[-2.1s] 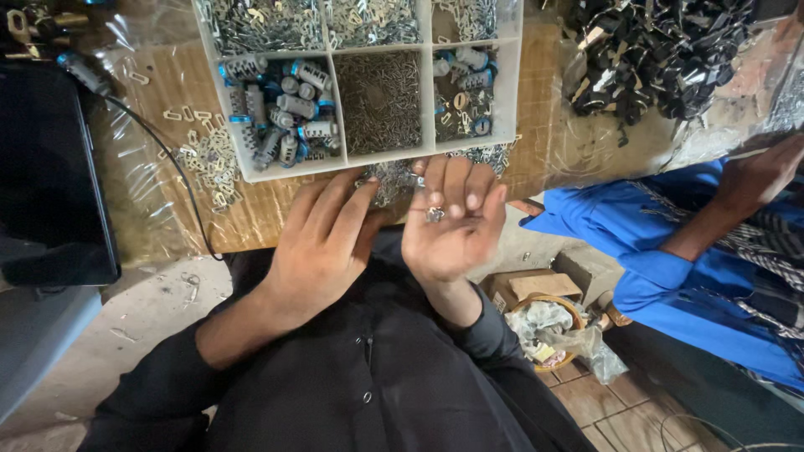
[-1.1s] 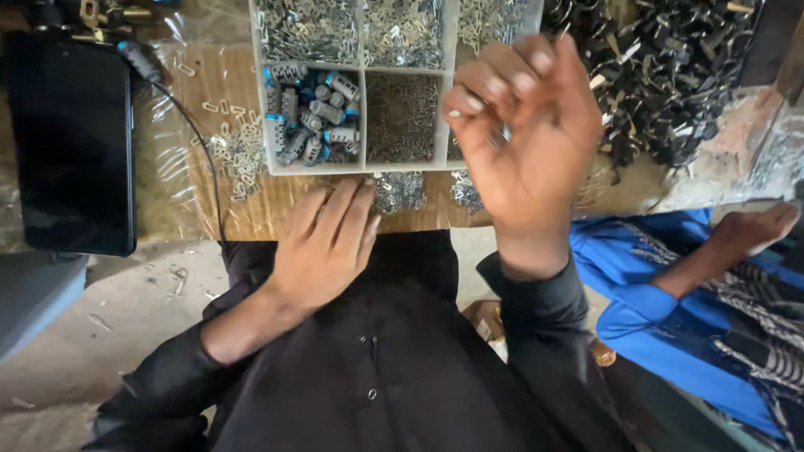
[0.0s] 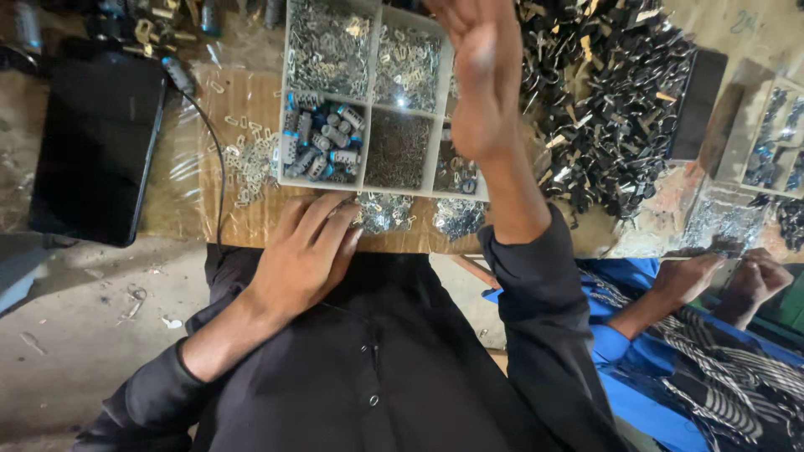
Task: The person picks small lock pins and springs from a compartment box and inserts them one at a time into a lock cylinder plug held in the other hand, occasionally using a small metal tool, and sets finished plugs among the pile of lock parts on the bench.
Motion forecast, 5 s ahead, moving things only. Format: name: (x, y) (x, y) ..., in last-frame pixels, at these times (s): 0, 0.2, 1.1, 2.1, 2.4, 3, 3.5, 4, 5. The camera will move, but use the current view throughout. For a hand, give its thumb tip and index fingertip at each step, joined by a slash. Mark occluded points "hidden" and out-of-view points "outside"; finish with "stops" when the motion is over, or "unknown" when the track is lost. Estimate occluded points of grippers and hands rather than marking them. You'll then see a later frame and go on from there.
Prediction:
left hand: (352, 234)/(356, 207) (351, 236)/(356, 208) (348, 233)/(354, 206) (281, 132)/(289, 102) (312, 145)/(346, 103) (328, 74)/(333, 66) (341, 56)/(357, 43) unknown
right hand: (474, 40)/(435, 30) (398, 90)/(418, 62) (404, 118)/(392, 107) (495, 25)/(503, 15) (525, 23)/(529, 18) (518, 5)/outside outside outside outside

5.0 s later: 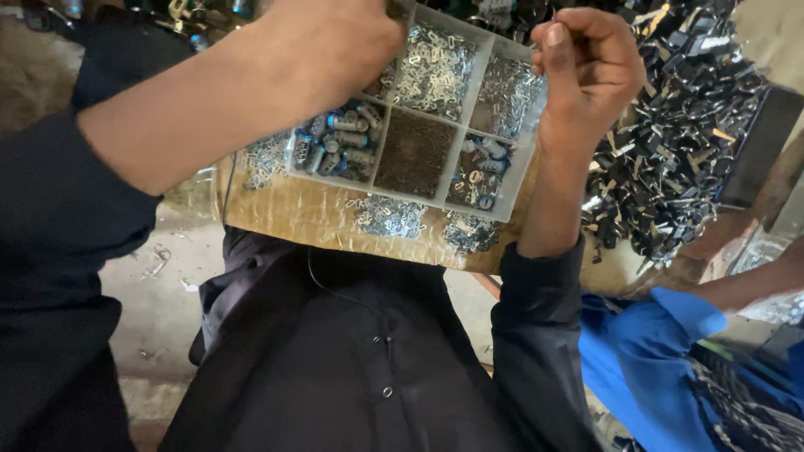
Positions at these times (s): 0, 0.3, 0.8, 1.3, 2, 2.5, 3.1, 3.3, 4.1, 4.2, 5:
handful of silver lock wafers: hidden hidden hidden hidden (327, 20) (261, 132) (289, 148) (287, 149) (272, 160) (277, 166) (277, 166)
left hand: (382, 51)/(385, 45) (377, 65)/(394, 47) (376, 44)/(405, 10) (387, 36)/(390, 6) (311, 37)/(302, 39) (268, 140)/(267, 114) (273, 168)/(277, 142) (281, 170)/(281, 138) (256, 160)/(260, 141) (259, 160)/(260, 140) (372, 31)/(388, 25)
right hand: outside outside (561, 1)/outside (560, 6)/outside (566, 160)/(565, 155) (320, 251)/(298, 211) (321, 227)/(290, 203) (323, 227)/(291, 202) (324, 228)/(292, 203) (322, 229)/(290, 205) (320, 258)/(286, 227)

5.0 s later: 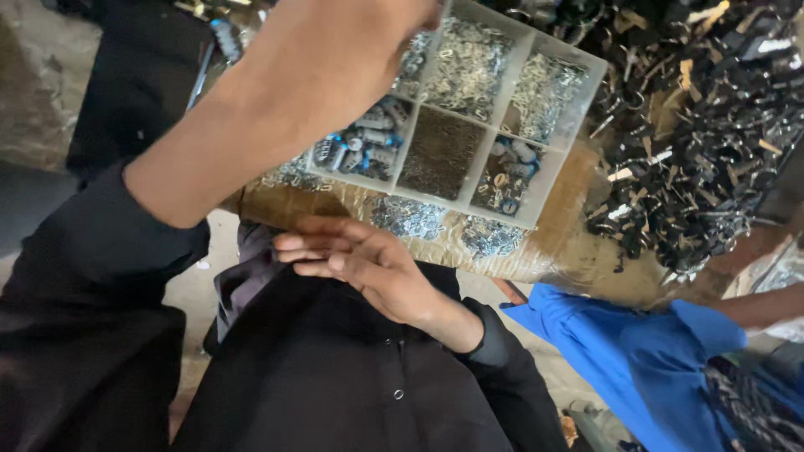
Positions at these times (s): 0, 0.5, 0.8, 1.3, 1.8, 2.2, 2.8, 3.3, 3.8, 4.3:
left hand: (403, 23)/(421, 17) (279, 86)/(283, 52) (252, 174)/(242, 152) (256, 149)/(255, 95) (275, 121)/(273, 66) (275, 188)/(291, 128) (279, 170)/(303, 135) (270, 169)/(294, 141) (305, 215)/(310, 180) (342, 163)/(333, 108)
right hand: (335, 256)/(302, 222) (332, 264)/(305, 234) (300, 266)/(278, 224) (293, 253)/(286, 203) (310, 260)/(303, 229) (328, 267)/(321, 241) outside outside (430, 435)/(424, 425) (538, 205)/(554, 187)

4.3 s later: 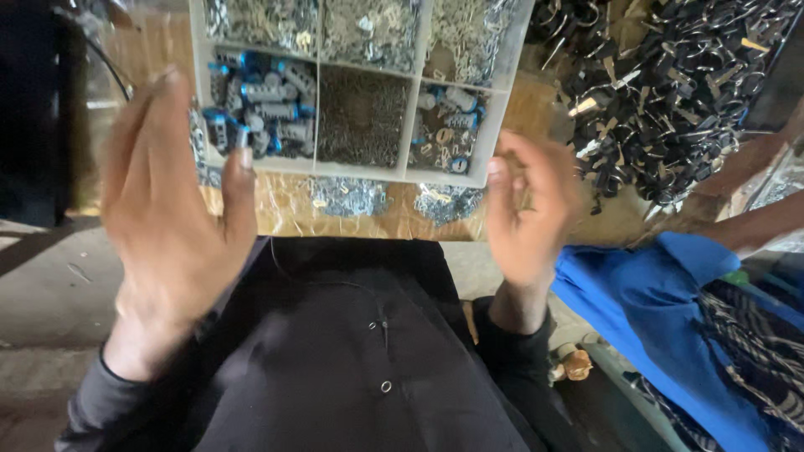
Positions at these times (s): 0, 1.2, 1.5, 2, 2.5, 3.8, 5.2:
grey lock cylinder plug with blue cap: hidden hidden hidden (466, 148) (454, 139) (416, 157) (426, 143)
left hand: (246, 147)/(210, 84) (355, 132)/(357, 122) (357, 127)/(355, 120) (363, 131)/(359, 116) (368, 125)/(370, 108) (401, 143)/(380, 129) (398, 138)/(389, 118)
right hand: (492, 157)/(506, 134) (458, 135)/(469, 119) (451, 128)/(467, 118) (477, 162)/(477, 136) (471, 143)/(466, 121) (402, 173)/(433, 149) (415, 157)/(443, 137)

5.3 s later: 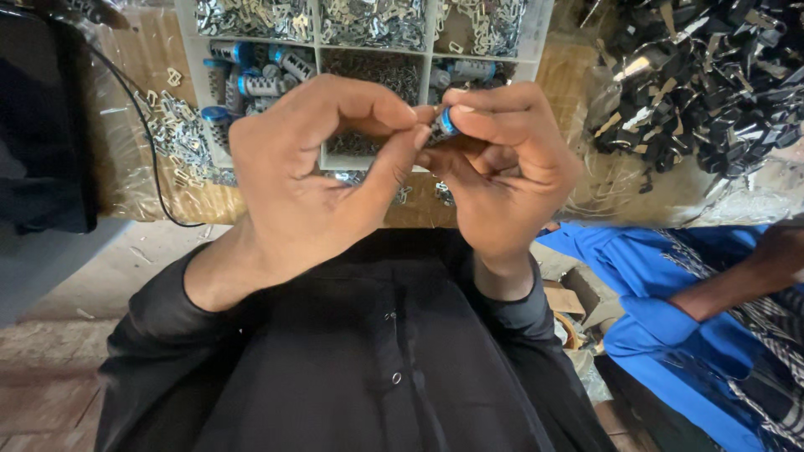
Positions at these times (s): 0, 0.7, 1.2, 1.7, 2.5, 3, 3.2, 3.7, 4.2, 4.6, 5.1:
grey lock cylinder plug with blue cap: (440, 128) (441, 110) (429, 130) (450, 100) (435, 125) (431, 136) (438, 124) (438, 110) (399, 179) (446, 190) (467, 279)
left hand: (408, 128)/(394, 109) (401, 115)/(389, 78) (412, 114)/(367, 93) (380, 102)/(381, 80) (413, 118)/(383, 114) (412, 133)/(382, 126) (388, 123)/(378, 105) (388, 128)/(380, 116) (380, 180)/(380, 145) (402, 142)/(424, 112) (746, 35)/outside
right hand: (431, 141)/(459, 121) (423, 142)/(462, 103) (410, 151)/(451, 123) (431, 130)/(469, 89) (414, 139)/(449, 116) (413, 149)/(440, 128) (422, 151)/(457, 102) (417, 133)/(454, 99) (396, 183)/(414, 148) (440, 216)/(470, 174) (457, 293)/(480, 272)

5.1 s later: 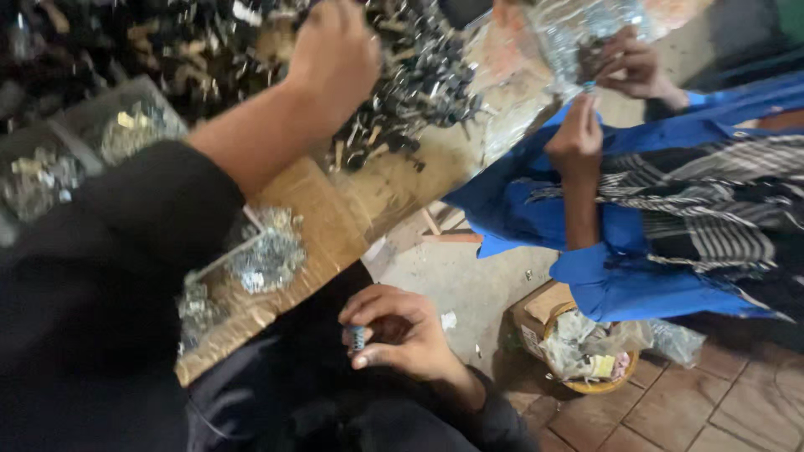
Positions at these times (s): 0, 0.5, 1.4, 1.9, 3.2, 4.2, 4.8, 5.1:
grey lock cylinder plug with blue cap: (358, 338) (343, 327) (351, 218) (356, 314) (298, 370) (309, 361) (281, 373) (309, 363)
left hand: (370, 52)/(368, 20) (264, 261)/(254, 220) (278, 319)/(269, 307) (238, 360)/(235, 348) (270, 378)/(249, 371) (223, 389)/(208, 393) (252, 398)/(252, 379) (272, 370)/(261, 347)
right hand: (362, 356)/(362, 323) (345, 347)/(347, 308) (346, 246)/(365, 207) (352, 338)/(353, 289) (310, 392)/(294, 354) (319, 385)/(307, 338) (290, 390)/(283, 364) (319, 389)/(308, 353)

